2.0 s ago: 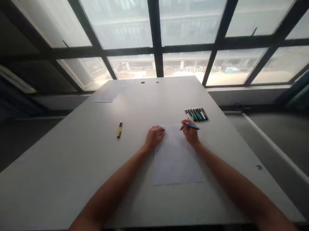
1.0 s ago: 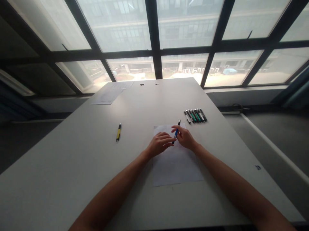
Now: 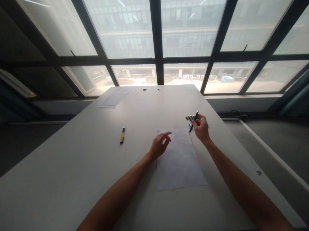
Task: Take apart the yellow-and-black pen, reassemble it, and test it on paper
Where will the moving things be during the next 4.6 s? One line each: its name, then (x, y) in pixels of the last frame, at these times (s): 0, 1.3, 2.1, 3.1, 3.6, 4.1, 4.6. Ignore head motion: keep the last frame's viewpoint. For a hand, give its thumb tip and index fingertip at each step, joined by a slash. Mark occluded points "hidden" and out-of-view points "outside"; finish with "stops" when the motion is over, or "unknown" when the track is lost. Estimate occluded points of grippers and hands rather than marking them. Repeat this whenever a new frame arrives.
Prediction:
yellow-and-black pen: (123, 136) (123, 136) (123, 135) (167, 129) stops
left hand: (169, 139)/(171, 133) (167, 137)/(171, 135) (124, 132)/(122, 129) (160, 127)/(156, 125) (161, 131)/(160, 128) stops
right hand: (192, 120)/(196, 115) (186, 124)/(187, 126) (187, 128)/(187, 131) (176, 132)/(175, 130) (180, 130)/(179, 128) stops

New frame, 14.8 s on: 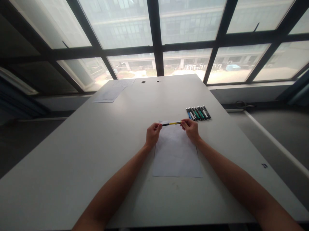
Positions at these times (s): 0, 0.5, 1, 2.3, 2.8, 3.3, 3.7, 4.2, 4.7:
yellow-and-black pen: (172, 124) (171, 124) (172, 123) (172, 123) (174, 123) (175, 122) (175, 122) (177, 120) (183, 118)
left hand: (162, 124)/(162, 128) (161, 123)/(161, 132) (163, 124)/(161, 122) (160, 123)/(160, 131) (158, 123)/(159, 130) (159, 125)/(159, 125) (163, 126)/(163, 123) (159, 124)/(159, 124) (154, 123)/(154, 123)
right hand: (181, 121)/(181, 122) (181, 122)/(180, 122) (182, 121)/(181, 122) (182, 121)/(181, 121) (183, 120)/(183, 121) (185, 119)/(184, 120) (184, 120)/(184, 120) (187, 118)/(186, 119) (191, 117)/(191, 118)

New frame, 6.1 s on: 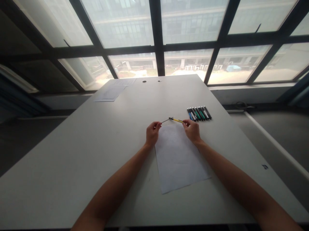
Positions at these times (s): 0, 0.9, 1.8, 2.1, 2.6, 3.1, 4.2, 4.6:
thin ink refill: (164, 122) (172, 127) (175, 123) (174, 124) stops
small metal pen tip: hidden (166, 128) (161, 135) stops
left hand: (160, 123)/(161, 124) (167, 129)/(167, 129) (161, 125)/(162, 122) (162, 126)/(162, 122) (164, 127)/(163, 123) (164, 127)/(163, 123) (167, 129)/(167, 124) (159, 123)/(160, 122)
right hand: (183, 122)/(182, 122) (178, 126)/(177, 127) (184, 122)/(183, 123) (182, 123)/(181, 124) (181, 124)/(180, 125) (181, 123)/(180, 125) (177, 126)/(178, 128) (179, 124)/(179, 126)

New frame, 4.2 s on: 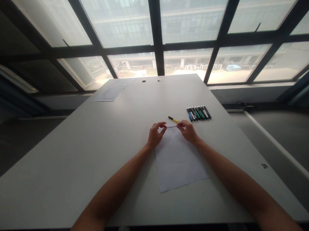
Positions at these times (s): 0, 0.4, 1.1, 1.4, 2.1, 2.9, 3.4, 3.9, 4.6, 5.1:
yellow-and-black pen: (176, 121) (176, 121) (176, 121) (176, 121) (176, 121) (176, 121) (176, 121) (182, 116) (182, 118) (175, 122)
thin ink refill: (172, 127) (172, 125) (173, 124) (172, 123) (172, 126) (171, 125) (165, 123) (163, 120) (164, 122) (164, 125)
small metal pen tip: (161, 135) (161, 135) (159, 127) (162, 125) (165, 127) (164, 128) (161, 125) (158, 124) (158, 124) (161, 126)
left hand: (166, 128)/(166, 124) (158, 122)/(160, 122) (159, 128)/(163, 127) (164, 124)/(163, 123) (166, 127)/(165, 126) (165, 128)/(166, 127) (163, 126)/(163, 125) (159, 124)/(160, 123) (159, 124)/(160, 123) (163, 125)/(164, 126)
right hand: (177, 126)/(177, 128) (179, 123)/(179, 126) (180, 123)/(179, 125) (180, 123)/(179, 124) (178, 125)/(179, 126) (182, 121)/(180, 118) (181, 123)/(182, 124) (189, 118)/(188, 116) (190, 119)/(189, 116) (183, 121)/(183, 119)

